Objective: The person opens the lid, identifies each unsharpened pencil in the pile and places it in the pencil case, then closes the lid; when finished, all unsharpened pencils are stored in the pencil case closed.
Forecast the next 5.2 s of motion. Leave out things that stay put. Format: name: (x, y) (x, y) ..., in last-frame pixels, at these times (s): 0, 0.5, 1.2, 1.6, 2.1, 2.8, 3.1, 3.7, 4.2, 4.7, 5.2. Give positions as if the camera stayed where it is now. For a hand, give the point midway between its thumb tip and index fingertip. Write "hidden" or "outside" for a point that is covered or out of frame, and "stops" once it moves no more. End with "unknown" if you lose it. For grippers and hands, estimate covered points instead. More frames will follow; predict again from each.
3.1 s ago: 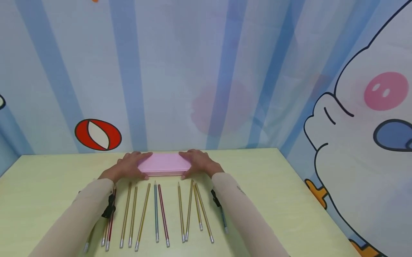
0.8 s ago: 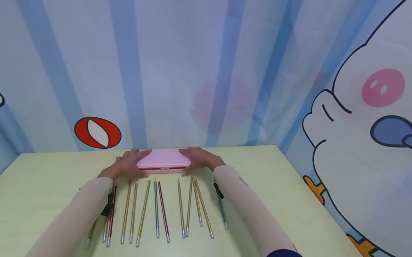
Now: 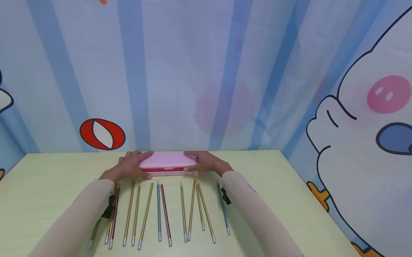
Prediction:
left hand: (156, 162) (155, 158) (151, 153) (150, 152) (150, 152) (151, 152) (151, 152) (152, 153) stops
right hand: (185, 158) (187, 154) (187, 145) (189, 137) (190, 138) (188, 148) (187, 145) (185, 138) (188, 138) (193, 150) (188, 159)

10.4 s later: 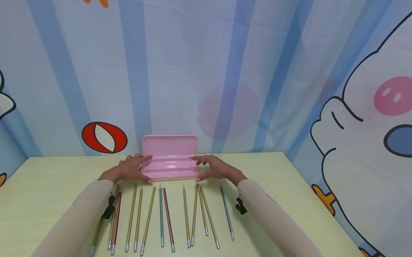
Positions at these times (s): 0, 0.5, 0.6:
right hand: (194, 165) (196, 171) (197, 173)

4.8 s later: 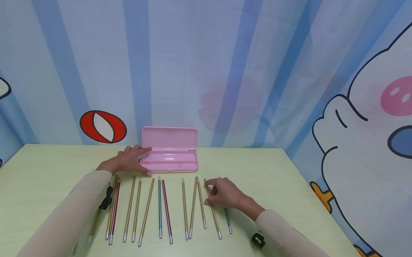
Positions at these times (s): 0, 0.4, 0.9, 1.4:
gold pencil: (212, 208) (215, 206) (214, 206) (216, 200)

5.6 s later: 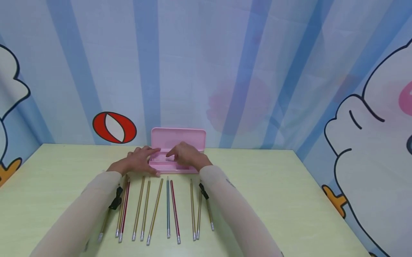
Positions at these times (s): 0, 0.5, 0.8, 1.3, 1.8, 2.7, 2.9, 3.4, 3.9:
right hand: (174, 156) (175, 154) (177, 151) (181, 157) (189, 166) (196, 181) (197, 185) (196, 187) (196, 188)

